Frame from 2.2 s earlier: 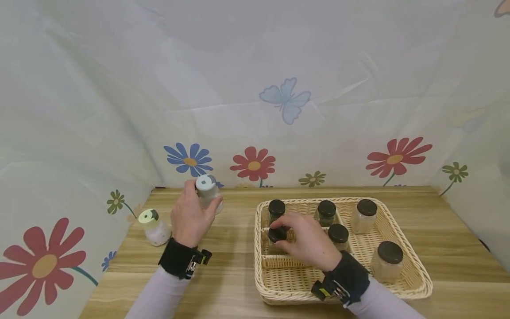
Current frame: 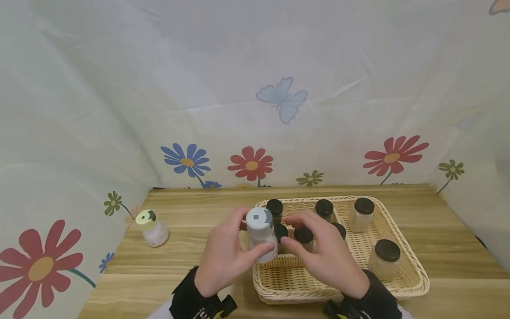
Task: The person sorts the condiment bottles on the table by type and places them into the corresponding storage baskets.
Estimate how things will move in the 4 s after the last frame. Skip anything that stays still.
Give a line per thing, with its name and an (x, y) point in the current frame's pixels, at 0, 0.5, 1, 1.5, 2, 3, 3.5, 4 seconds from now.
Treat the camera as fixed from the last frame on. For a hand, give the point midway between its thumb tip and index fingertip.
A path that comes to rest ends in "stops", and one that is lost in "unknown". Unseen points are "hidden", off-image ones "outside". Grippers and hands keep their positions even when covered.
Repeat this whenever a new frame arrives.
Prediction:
white shaker bottle with light blue lid: (261, 234) (281, 256) (289, 266) (297, 279) (301, 287) (307, 294) (306, 291) (306, 287)
left hand: (270, 227) (290, 247) (299, 253) (305, 260) (308, 267) (314, 276) (314, 275) (293, 262)
right hand: (285, 228) (282, 242) (286, 252) (292, 265) (293, 274) (298, 284) (297, 281) (297, 276)

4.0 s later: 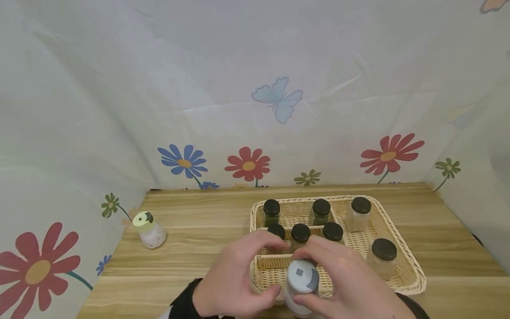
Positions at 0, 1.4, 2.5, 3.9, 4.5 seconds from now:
white shaker bottle with light blue lid: (301, 287) (310, 273) (340, 262) (339, 267) (339, 266)
left hand: (289, 262) (163, 219) (157, 219) stops
right hand: (293, 276) (305, 262) (337, 251) (337, 258) (339, 257)

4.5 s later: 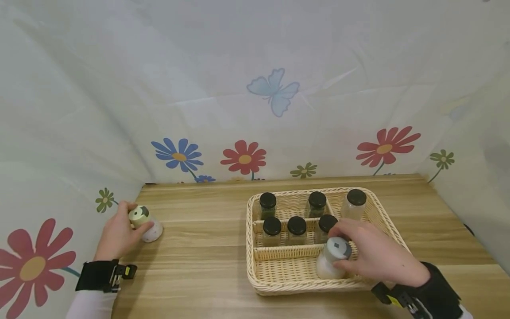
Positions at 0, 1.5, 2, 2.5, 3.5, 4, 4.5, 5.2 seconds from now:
white shaker bottle with pale green lid: (146, 224) (146, 223) (146, 224) (148, 223) (175, 221) (196, 231) (220, 253) (248, 266)
left hand: (152, 213) (156, 217) (156, 216) (158, 216) (186, 217) (208, 227) (230, 249) (257, 265)
right hand: (334, 249) (335, 247) (334, 247) (334, 247) (335, 246) (334, 246) (333, 245) (320, 248)

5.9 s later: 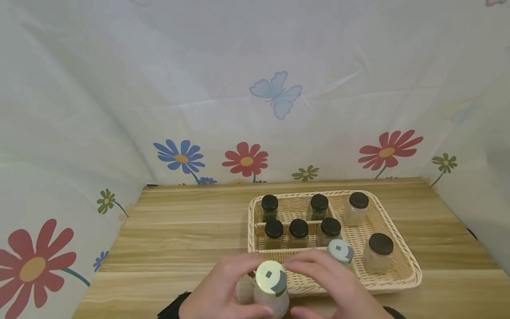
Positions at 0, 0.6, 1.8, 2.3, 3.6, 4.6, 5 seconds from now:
white shaker bottle with pale green lid: (272, 290) (283, 307) (289, 306) (286, 300) (270, 259) (271, 263) (274, 262)
left hand: (282, 287) (293, 300) (291, 298) (292, 289) (275, 249) (276, 257) (279, 257)
right hand: (289, 282) (282, 299) (292, 304) (292, 296) (335, 246) (334, 252) (334, 252)

